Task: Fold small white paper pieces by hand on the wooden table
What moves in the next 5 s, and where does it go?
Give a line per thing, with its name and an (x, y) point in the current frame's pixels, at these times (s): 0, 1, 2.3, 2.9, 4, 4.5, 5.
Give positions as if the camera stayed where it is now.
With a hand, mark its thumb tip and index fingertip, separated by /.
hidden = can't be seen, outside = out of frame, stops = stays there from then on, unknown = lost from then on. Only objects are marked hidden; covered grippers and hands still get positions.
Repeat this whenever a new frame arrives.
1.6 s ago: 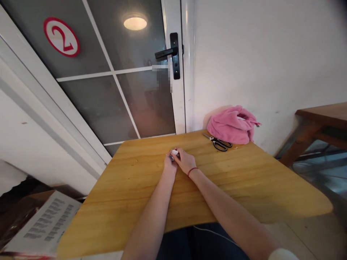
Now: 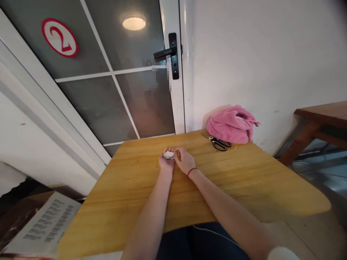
right hand: (175, 154)/(175, 152) (171, 157)/(175, 155) (171, 156)/(175, 155) (173, 154)/(173, 154) (169, 160)/(173, 156) (171, 157)/(173, 158) (171, 154)/(171, 159)

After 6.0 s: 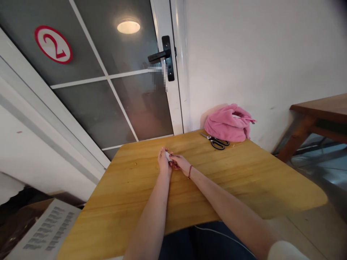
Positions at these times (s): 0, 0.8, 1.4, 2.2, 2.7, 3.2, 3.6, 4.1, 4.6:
left hand: (164, 148)/(166, 149) (162, 149)/(166, 149) (159, 153)/(164, 156) (168, 152)/(170, 154) (166, 152)/(166, 154) (167, 154)/(166, 153) (169, 151)/(171, 151) (167, 153)/(166, 150) (166, 153)/(166, 150)
right hand: (169, 156)/(170, 161) (168, 157)/(169, 162) (166, 162)/(169, 159) (170, 157)/(174, 151) stops

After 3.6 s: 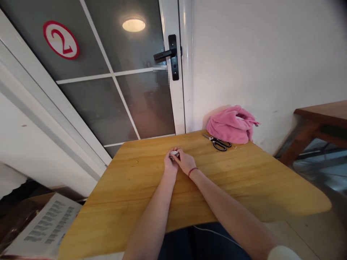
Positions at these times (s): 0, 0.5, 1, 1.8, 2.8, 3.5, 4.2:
small white folded paper: (174, 154) (173, 154) (172, 153) (171, 155) (170, 157) (164, 155) (165, 156)
left hand: (171, 150)/(173, 150) (169, 152)/(169, 149) (169, 152)/(168, 149) (171, 152)/(168, 150) (167, 150)/(167, 150) (159, 151)/(163, 150) (161, 149)/(163, 148)
right hand: (173, 155)/(177, 151) (173, 155)/(176, 154) (175, 153)/(178, 152) (174, 154)/(178, 154) (175, 154)/(173, 159) (168, 160)/(170, 163) (169, 160)/(170, 164)

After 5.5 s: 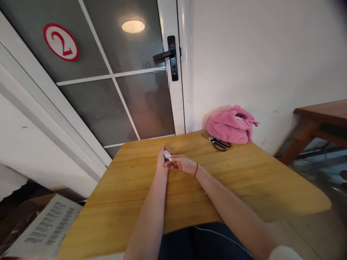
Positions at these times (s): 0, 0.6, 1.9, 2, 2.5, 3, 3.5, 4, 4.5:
small white folded paper: (168, 155) (169, 155) (175, 156) (175, 156) (179, 152) (180, 150) stops
left hand: (163, 146)/(166, 147) (168, 147)/(167, 147) (171, 147)/(174, 146) (171, 147)/(175, 146) (176, 146)/(180, 145) (182, 151)/(183, 147) (181, 148)/(185, 150) (182, 150)/(186, 149) (182, 150)/(180, 143)
right hand: (171, 159)/(167, 160) (172, 154)/(169, 157) (175, 151)/(174, 157) (175, 150)/(175, 158) (179, 147)/(179, 154) (181, 145)/(180, 151) (180, 145)/(178, 152) (180, 146)/(179, 151) (182, 145)/(181, 151)

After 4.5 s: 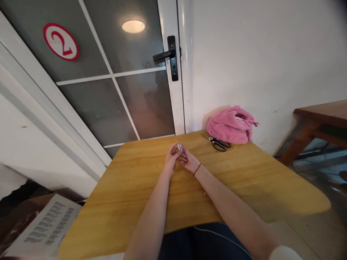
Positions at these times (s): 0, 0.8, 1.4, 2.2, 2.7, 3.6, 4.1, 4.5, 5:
small white folded paper: (180, 148) (181, 150) (182, 151) (181, 150) (180, 149) (182, 151) (182, 152) (185, 153) (185, 153)
left hand: (182, 150)/(179, 143) (179, 148)/(179, 144) (180, 149)/(180, 144) (181, 151)/(180, 145) (183, 151)/(181, 146) (184, 153)/(183, 148) (185, 154)/(185, 149) (186, 155)/(188, 149) (186, 156)/(188, 150)
right hand: (182, 145)/(181, 151) (181, 145)/(181, 152) (182, 145)/(181, 152) (181, 146)/(180, 153) (181, 146)/(181, 153) (181, 150)/(181, 153) stops

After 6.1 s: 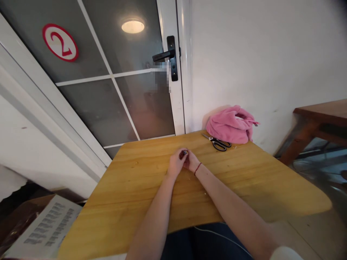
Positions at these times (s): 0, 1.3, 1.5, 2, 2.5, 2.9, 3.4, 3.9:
left hand: (187, 155)/(188, 150) (186, 156)/(190, 151) (185, 155)/(188, 149) (184, 155)/(182, 146) stops

